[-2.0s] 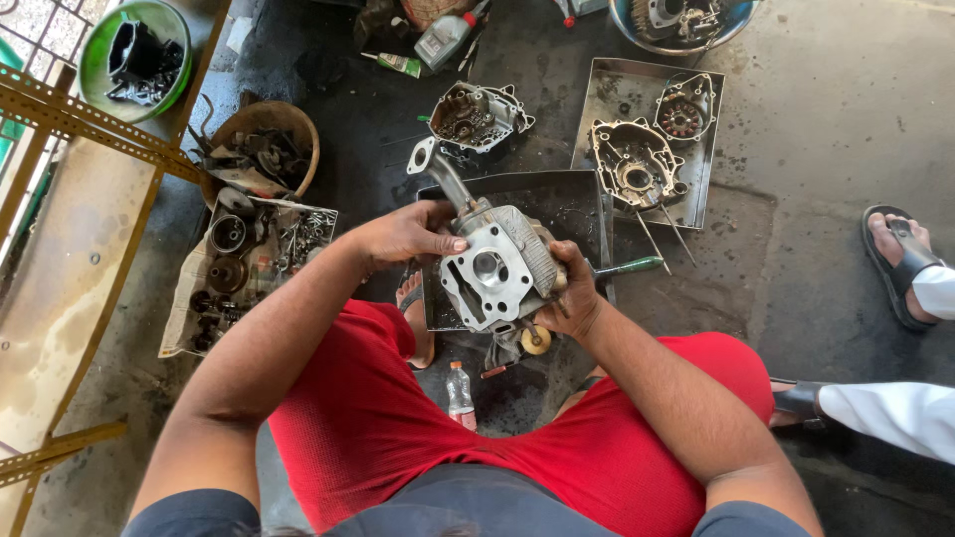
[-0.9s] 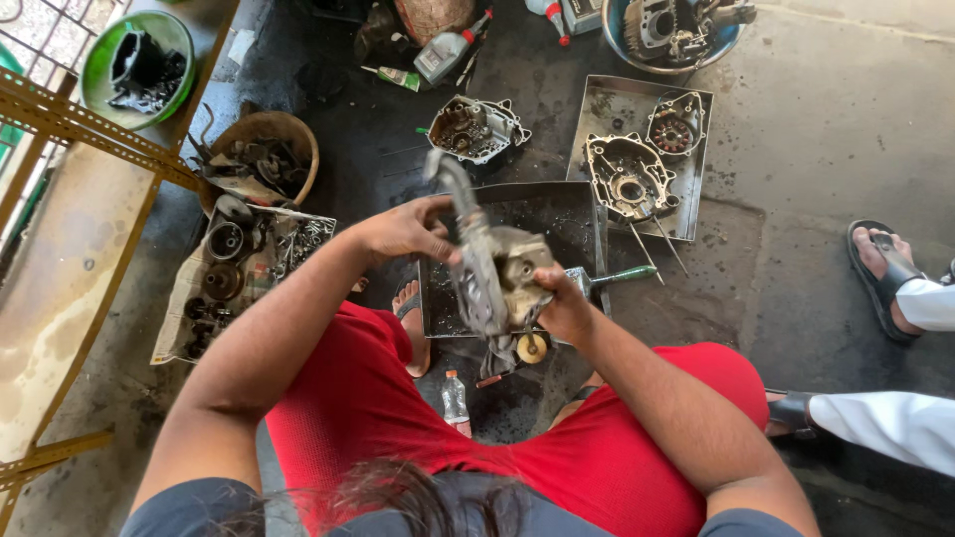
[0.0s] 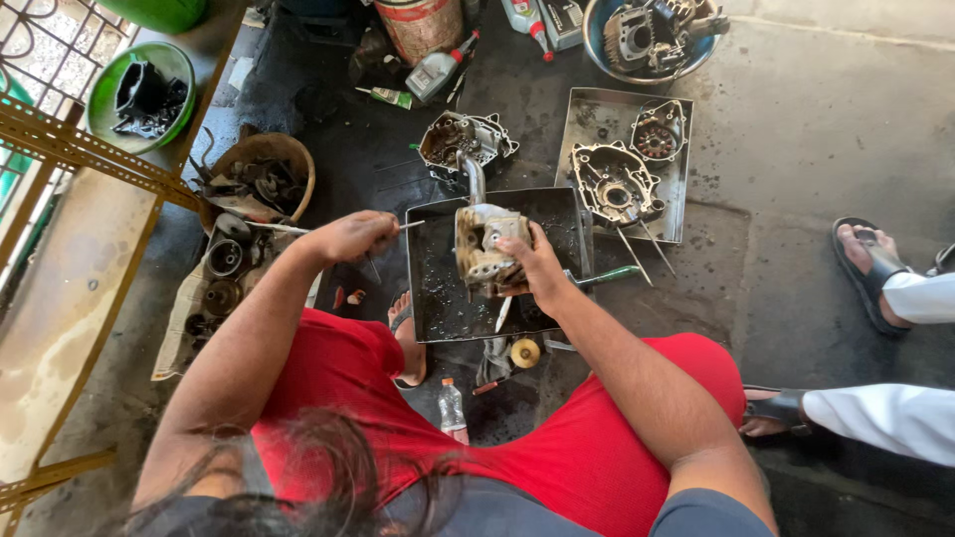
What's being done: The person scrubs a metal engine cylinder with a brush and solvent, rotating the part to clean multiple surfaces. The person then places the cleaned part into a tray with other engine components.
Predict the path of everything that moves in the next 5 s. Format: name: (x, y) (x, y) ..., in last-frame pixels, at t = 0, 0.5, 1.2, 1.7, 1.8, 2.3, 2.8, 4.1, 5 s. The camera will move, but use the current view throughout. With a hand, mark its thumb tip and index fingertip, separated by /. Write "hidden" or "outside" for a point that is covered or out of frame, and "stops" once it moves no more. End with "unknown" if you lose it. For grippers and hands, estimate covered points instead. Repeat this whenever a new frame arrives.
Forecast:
metal cylinder head with intake pipe: (491, 248) (467, 260) stops
green-handled paintbrush: (597, 279) (597, 279) (571, 282) (546, 287) (566, 279) (589, 252) (590, 240) (564, 197) (564, 197)
yellow squeeze bottle: (524, 352) (524, 352) (524, 352) (524, 352) (524, 352) (524, 352) (524, 352) hidden (540, 286)
thin metal engine valves: (406, 227) (411, 195) (444, 202) (497, 214) (510, 214) (525, 235) (526, 231) (506, 246) (504, 231)
left hand: (394, 226)/(395, 242) (405, 206)/(405, 216) (454, 211)/(463, 226) (506, 204)/(518, 195) (518, 207)/(524, 196) (532, 220)/(554, 221) (529, 218)/(550, 231) (508, 249)/(520, 233) (511, 240)/(518, 214)
right hand: (504, 244)/(512, 224) (450, 292)/(485, 238) (593, 281)/(612, 261) (529, 294)/(527, 263) (548, 283)/(545, 252) (569, 240)/(571, 226) (574, 230)/(579, 214) (511, 360)/(516, 348) (569, 281)/(547, 298)

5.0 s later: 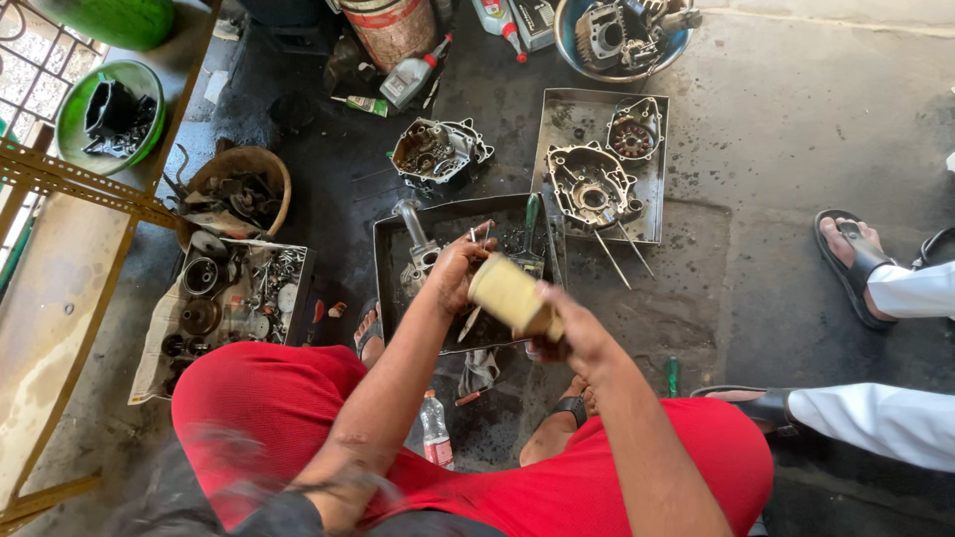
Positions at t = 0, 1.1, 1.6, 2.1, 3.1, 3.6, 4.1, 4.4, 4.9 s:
yellow squeeze bottle: (512, 295) (515, 235) (506, 247) (513, 249) (537, 237) (558, 220) (535, 235) (544, 230) (550, 231)
thin metal engine valves: (479, 239) hidden hidden hidden hidden (510, 251) (502, 256) (496, 260) (504, 257)
left hand: (486, 247)/(493, 221) (479, 219)/(516, 227) (494, 230)/(510, 231) (509, 236)/(528, 239) (508, 236)/(527, 235) (521, 243)/(529, 238) (517, 239)/(516, 232) (502, 235)/(509, 226) (503, 233)/(512, 227)
right hand: (542, 289)/(523, 306) (480, 255)/(517, 220) (471, 266)/(505, 226) (477, 266)/(509, 223) (505, 256)/(547, 211) (524, 236)/(569, 198) (505, 255)/(543, 213) (511, 247)/(557, 205) (516, 248)/(564, 206)

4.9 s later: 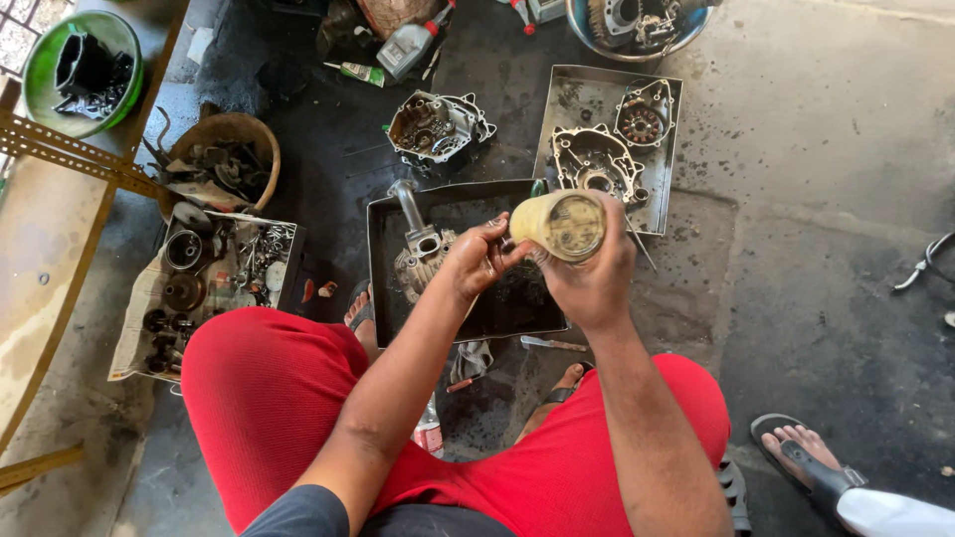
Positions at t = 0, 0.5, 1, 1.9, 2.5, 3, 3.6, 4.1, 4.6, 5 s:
metal cylinder head with intake pipe: (424, 260) (424, 260) (424, 260) (424, 260) (424, 260) (424, 260) (436, 267) (432, 256) (412, 259) (407, 273)
green-handled paintbrush: (539, 189) (539, 189) (539, 189) (539, 189) (539, 189) (539, 189) (529, 241) (511, 246) (503, 269) (505, 300)
yellow squeeze bottle: (557, 225) (552, 226) (565, 226) (514, 304) (468, 398) (483, 393) (502, 387) stops
left hand: (503, 220)/(513, 213) (518, 247)/(530, 229) (504, 229)/(521, 214) (207, 301)/(211, 294) (204, 280)/(203, 278) (193, 203)/(195, 192) (438, 207)/(427, 220) (413, 197)/(417, 187) (404, 189)/(404, 199) (406, 217)/(407, 221)
right hand: (519, 241)/(573, 199) (522, 245)/(575, 200) (543, 227)/(582, 204) (527, 283)/(517, 287) (461, 378)/(457, 392) (471, 396)/(482, 397) (520, 267)/(539, 268) (504, 279)/(532, 264) (501, 294)/(515, 266) (514, 315)/(498, 293)

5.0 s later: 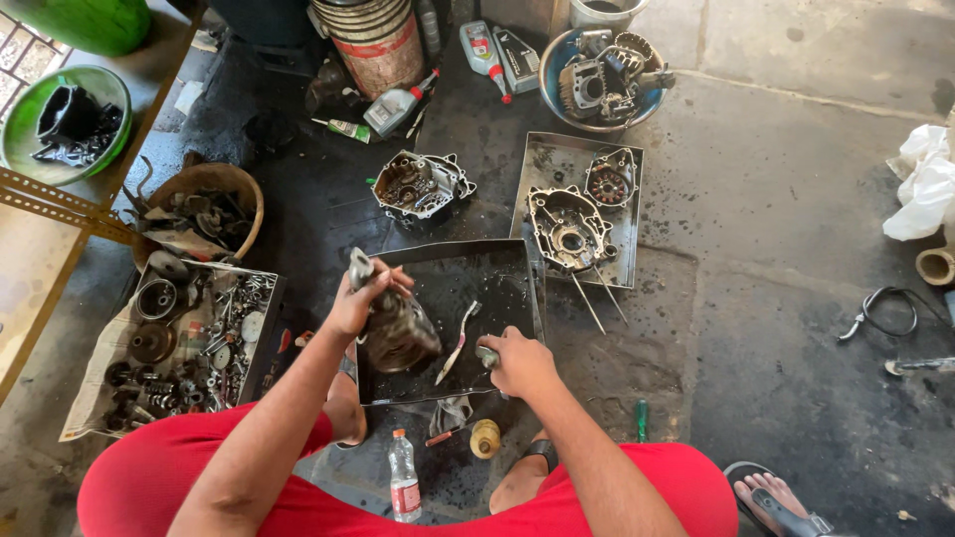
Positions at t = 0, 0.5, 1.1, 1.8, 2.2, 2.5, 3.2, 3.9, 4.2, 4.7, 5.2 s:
metal cylinder head with intake pipe: (397, 331) (403, 329) (402, 324) (398, 319) (412, 307) (409, 304) (410, 312) (412, 314) (411, 313) (420, 308) (418, 309)
green-handled paintbrush: (489, 355) (491, 334) (452, 318) (437, 322) (428, 337) (421, 332) (428, 351) (445, 327) (446, 314) (440, 352) (446, 339)
left hand: (391, 270)/(392, 274) (379, 269)/(372, 287) (379, 255)/(378, 272) (381, 250)/(379, 264) (378, 248)/(377, 258) (380, 249)/(379, 260) (383, 261)/(379, 271) (396, 250)/(396, 258) (397, 248)/(399, 257) (402, 243)/(405, 252) (403, 250)/(410, 259)
right hand: (495, 366)/(479, 343) (483, 344)/(482, 323) (447, 317)/(440, 296) (421, 319)/(422, 298) (407, 327)/(405, 308) (409, 332)/(405, 311) (430, 349)/(421, 328) (437, 329)/(427, 308) (447, 328)/(437, 306) (443, 354)/(435, 331) (447, 340)/(444, 320)

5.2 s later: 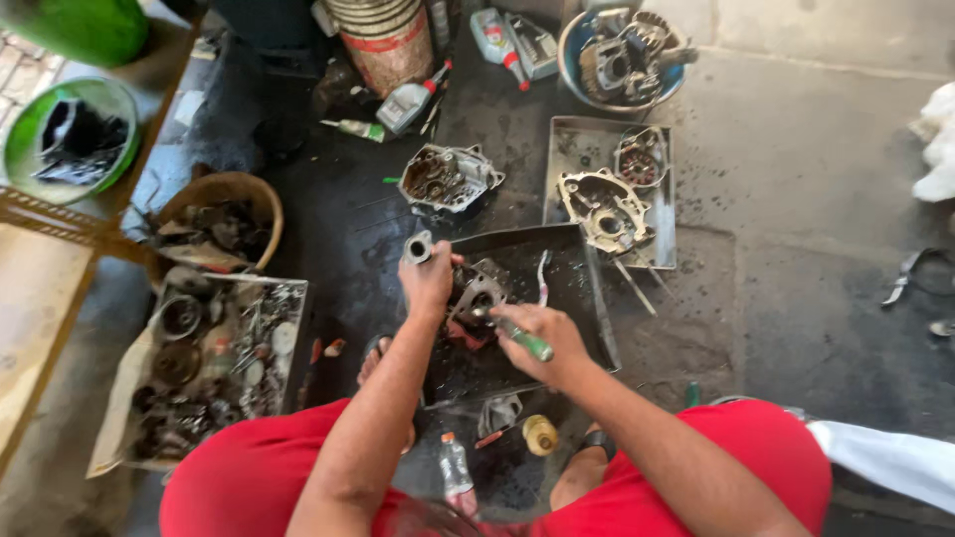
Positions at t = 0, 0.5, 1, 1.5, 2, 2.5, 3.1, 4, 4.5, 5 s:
green-handled paintbrush: (513, 331) (527, 324) (541, 330) (546, 326) (545, 325) (547, 325) (548, 336) (573, 323) (561, 315) (530, 331)
left hand: (442, 245)/(449, 254) (446, 242)/(453, 255) (456, 242)/(467, 255) (460, 230)/(472, 244) (462, 233)/(472, 243) (458, 237)/(470, 251) (449, 232)/(458, 244) (444, 232)/(452, 236) (459, 233)/(457, 250) (454, 235)/(457, 242)
right hand: (504, 334)/(497, 314) (511, 327)/(504, 307) (515, 330)/(510, 308) (521, 328)/(514, 305) (520, 328)/(513, 305) (517, 328)/(512, 305) (513, 335)/(508, 310) (549, 324)/(546, 297) (530, 312)/(530, 287) (507, 331)/(503, 312)

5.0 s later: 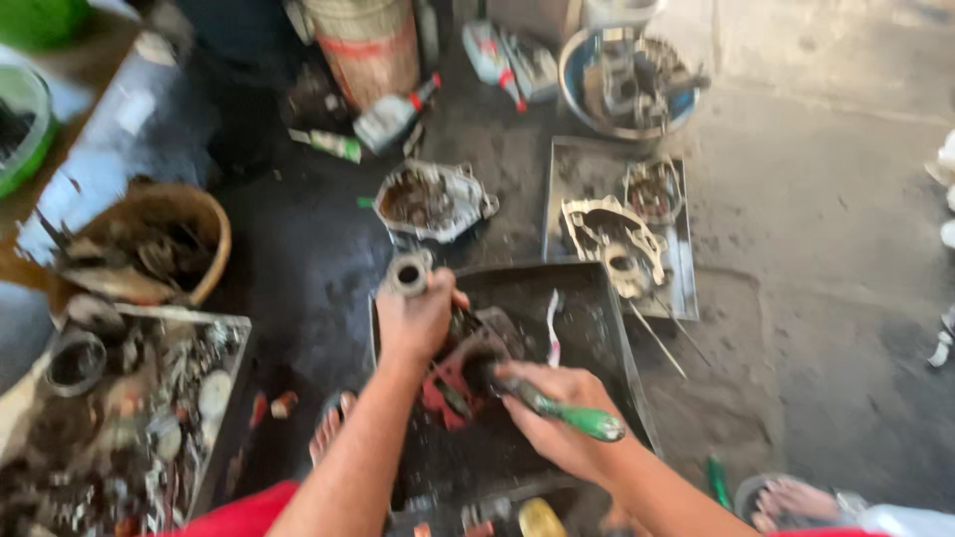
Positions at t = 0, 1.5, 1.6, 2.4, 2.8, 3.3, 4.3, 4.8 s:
metal cylinder head with intake pipe: (469, 367) (488, 351) (486, 354) (482, 354) (482, 354) (479, 348) (489, 352) (494, 352)
green-handled paintbrush: (537, 400) (553, 415) (558, 395) (584, 359) (580, 346) (551, 366) (537, 323) (535, 340)
left hand: (441, 271)/(445, 279) (465, 258)/(472, 270) (463, 257)/(471, 267) (459, 256)/(459, 258) (457, 259)/(464, 273) (448, 257)/(457, 267) (469, 249)/(473, 267) (505, 245)/(508, 261)
right hand: (507, 398)/(502, 373) (521, 410)/(507, 379) (529, 388)/(520, 357) (539, 352)/(538, 319) (547, 345)/(548, 315) (513, 367)/(509, 336) (503, 327)/(500, 294) (491, 359)/(483, 327)

